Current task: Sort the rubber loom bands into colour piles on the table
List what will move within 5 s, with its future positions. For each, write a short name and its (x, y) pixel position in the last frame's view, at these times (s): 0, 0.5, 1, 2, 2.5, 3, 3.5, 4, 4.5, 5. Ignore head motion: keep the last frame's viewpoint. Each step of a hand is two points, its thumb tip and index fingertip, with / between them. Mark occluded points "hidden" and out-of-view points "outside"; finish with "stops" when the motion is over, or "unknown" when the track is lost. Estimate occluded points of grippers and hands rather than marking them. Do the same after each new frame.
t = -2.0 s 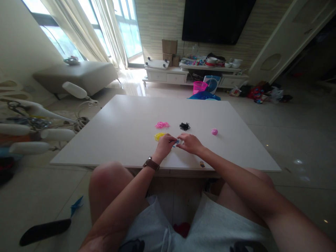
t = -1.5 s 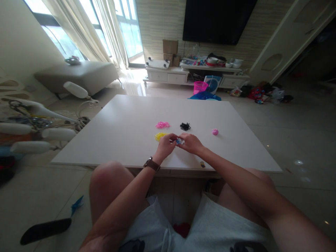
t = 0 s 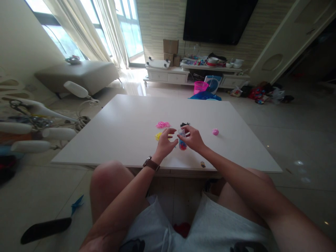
clear plastic loom band container: (182, 139) (169, 131) (160, 128) (165, 131) (169, 134) (172, 141) stops
bunch of blue loom bands: hidden (167, 150) (164, 151) (185, 147) (186, 147) (184, 141) (181, 141) (179, 139) (178, 140) (174, 141)
left hand: (177, 139)/(177, 133) (171, 133)/(168, 127) (164, 128)/(158, 124) (168, 131)/(163, 126) (170, 136)/(168, 130) (170, 145)/(174, 138) (174, 147)/(177, 140) (174, 145)/(176, 139) stops
right hand: (178, 135)/(180, 131) (175, 139)/(178, 132) (161, 159)/(162, 143) (185, 147)/(183, 147) (187, 151)/(185, 145) (185, 141)/(183, 141) (181, 142)/(182, 141) (179, 138)/(179, 138) (179, 137)/(180, 135) (181, 133)/(181, 133)

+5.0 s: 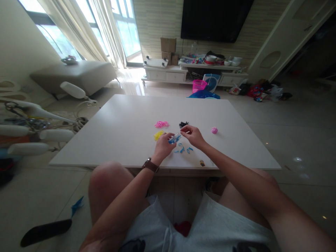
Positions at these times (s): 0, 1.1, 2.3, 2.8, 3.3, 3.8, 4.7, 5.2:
clear plastic loom band container: (173, 140) (169, 133) (174, 139) (168, 133) (167, 132) (166, 133) (172, 139) (173, 139)
bunch of blue loom bands: (173, 141) (169, 135) (173, 141) (168, 135) (167, 134) (166, 135) (171, 140) (172, 140)
left hand: (174, 143)/(175, 136) (173, 136)/(169, 131) (176, 144)/(177, 136) (171, 135)/(168, 130) (171, 134)/(166, 129) (169, 134)/(165, 129) (174, 143)/(175, 135) (174, 143)/(176, 136)
right hand: (180, 133)/(180, 132) (183, 150)/(180, 151) (179, 135)/(180, 136) (180, 150)/(179, 149) (170, 156)/(169, 159) (172, 151)/(168, 154) (177, 134)/(178, 133) (178, 134)/(178, 133)

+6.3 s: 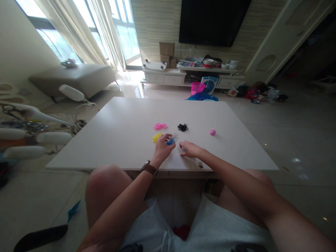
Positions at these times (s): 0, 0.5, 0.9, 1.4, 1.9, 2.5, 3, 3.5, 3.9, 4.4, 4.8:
clear plastic loom band container: (172, 140) (171, 140) (171, 141) (173, 142) (173, 142) (174, 141) (170, 139) (159, 132) (162, 135) (163, 137) (168, 139)
bunch of blue loom bands: (171, 141) (170, 141) (170, 142) (172, 144) (171, 144) (172, 142) (170, 139) (158, 134) (163, 136) (163, 137) (167, 140)
few loose blue loom bands: (184, 153) (184, 142) (185, 130) (179, 137) (177, 139) (175, 140) hidden hidden hidden hidden hidden
left hand: (173, 144)/(173, 137) (173, 144)/(173, 137) (172, 145)/(173, 138) (174, 146)/(176, 139) (174, 146)/(176, 139) (175, 145)/(175, 138) (171, 139)/(169, 134) (162, 133)/(158, 128) (164, 133)/(160, 130) (166, 136)/(163, 132) (170, 143)/(169, 136)
right hand: (180, 156)/(181, 149) (185, 151)/(182, 152) (184, 132)/(185, 130) (178, 138)/(180, 136) (179, 136)/(179, 136) (180, 132)/(180, 135) (181, 132)/(180, 135) (173, 149)/(170, 145) (169, 148)/(167, 145) (175, 144)/(171, 145) (176, 133)/(175, 130)

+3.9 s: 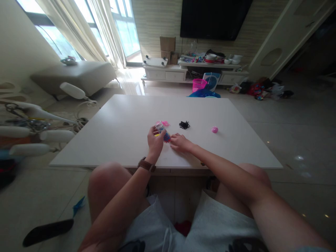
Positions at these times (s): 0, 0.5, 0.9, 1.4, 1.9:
clear plastic loom band container: (163, 133) (164, 134) (169, 136) (173, 137) (175, 141)
bunch of blue loom bands: (164, 134) (164, 135) (169, 138) (172, 139) (174, 142)
left hand: (165, 130)/(161, 127) (167, 134)/(164, 129) (171, 140)/(171, 133) (175, 142)/(175, 135) (178, 144)/(180, 138)
right hand: (171, 146)/(168, 143) (176, 141)/(172, 143) (178, 130)/(176, 127) (179, 130)/(178, 130) (176, 150)/(176, 148)

